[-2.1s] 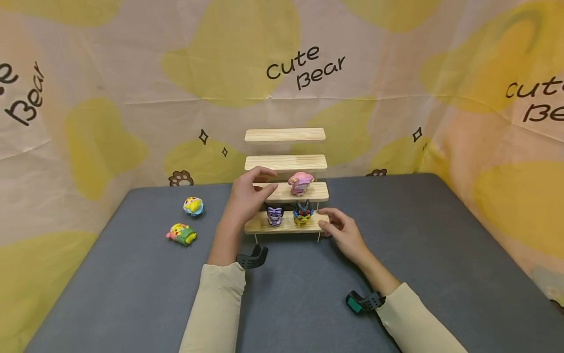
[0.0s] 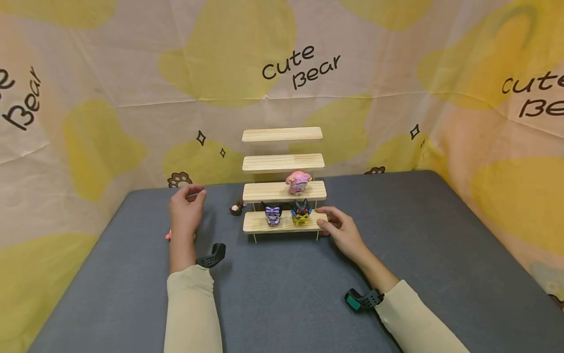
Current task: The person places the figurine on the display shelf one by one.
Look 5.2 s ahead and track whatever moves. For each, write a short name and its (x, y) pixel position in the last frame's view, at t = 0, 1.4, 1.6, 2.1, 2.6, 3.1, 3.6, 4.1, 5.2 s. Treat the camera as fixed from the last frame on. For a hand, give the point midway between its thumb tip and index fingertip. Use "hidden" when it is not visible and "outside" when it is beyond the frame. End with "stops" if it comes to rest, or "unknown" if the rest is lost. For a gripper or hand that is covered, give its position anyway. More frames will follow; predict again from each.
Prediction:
yellow figurine with white hood: hidden (199, 205) (203, 204) (207, 206) (209, 205) (212, 196) (218, 188) (224, 183) (251, 180)
left hand: (200, 188) (193, 198) (198, 197) (204, 201) (207, 201) (210, 191) (216, 185) (222, 179) (250, 176)

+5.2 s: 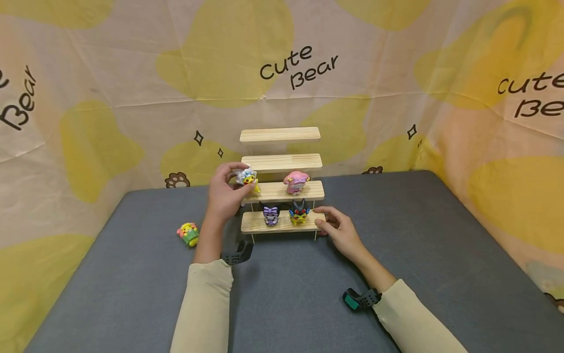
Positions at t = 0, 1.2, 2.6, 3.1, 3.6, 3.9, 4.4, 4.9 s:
yellow figurine with white hood: (248, 180) (260, 181) (270, 179) stops
left hand: (247, 177) (263, 178) (268, 178) (254, 172) (218, 185) (191, 203) (182, 222) (184, 226)

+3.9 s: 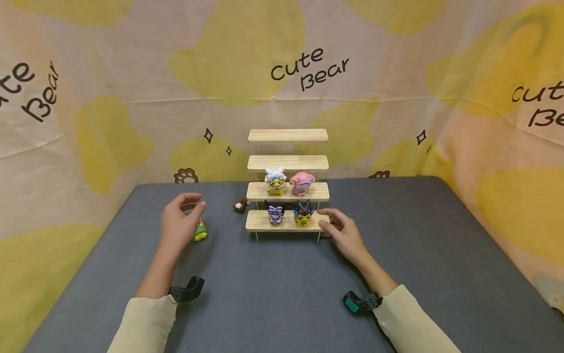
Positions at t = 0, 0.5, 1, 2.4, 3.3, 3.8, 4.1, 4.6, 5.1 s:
yellow and green figurine with pink hood: (200, 231) (200, 231) (196, 228) (200, 230) (203, 231) (209, 226) (216, 216) (222, 201) (234, 183)
left hand: (199, 200) (189, 217) (191, 221) (198, 225) (202, 228) (210, 223) (216, 214) (223, 200) (234, 182)

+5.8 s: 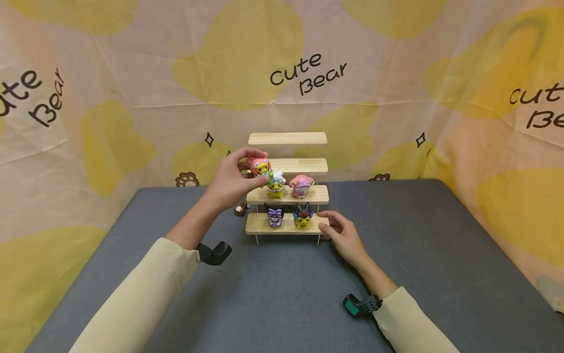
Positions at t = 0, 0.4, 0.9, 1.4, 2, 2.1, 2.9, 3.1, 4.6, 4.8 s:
yellow and green figurine with pink hood: (262, 169) (274, 162) (288, 156) (296, 155) (302, 157) stops
left hand: (263, 168) (276, 162) (290, 156) (299, 156) (304, 159) (303, 159) (305, 154) (303, 154) (245, 168) (239, 171)

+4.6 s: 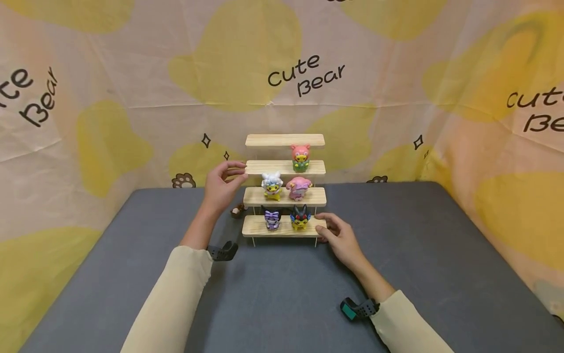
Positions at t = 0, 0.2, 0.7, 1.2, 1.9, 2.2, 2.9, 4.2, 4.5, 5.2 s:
small dark brown figurine: (238, 211) (238, 211) (238, 211) (238, 211) (239, 211) (238, 213) (237, 211) (221, 208) stops
left hand: (242, 170) (236, 173) (227, 191) (229, 204) (236, 209) (237, 211) (238, 208) (226, 206) stops

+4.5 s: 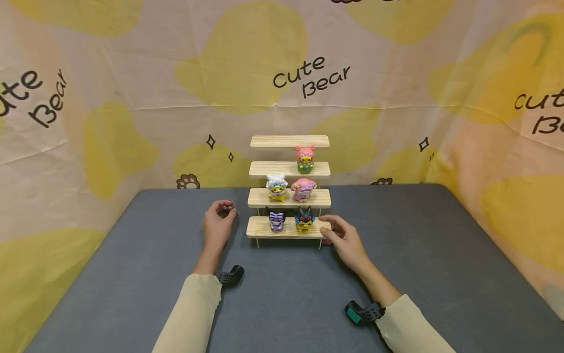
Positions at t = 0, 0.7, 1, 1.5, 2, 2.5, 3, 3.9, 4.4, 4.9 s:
small dark brown figurine: (226, 209) (225, 209) (226, 210) (226, 210) (227, 209) (232, 197) (246, 183) (264, 153) (277, 160) (276, 161)
left hand: (230, 207) (229, 209) (229, 209) (230, 210) (230, 207) (231, 195) (244, 182) (265, 153) (277, 157) (279, 161)

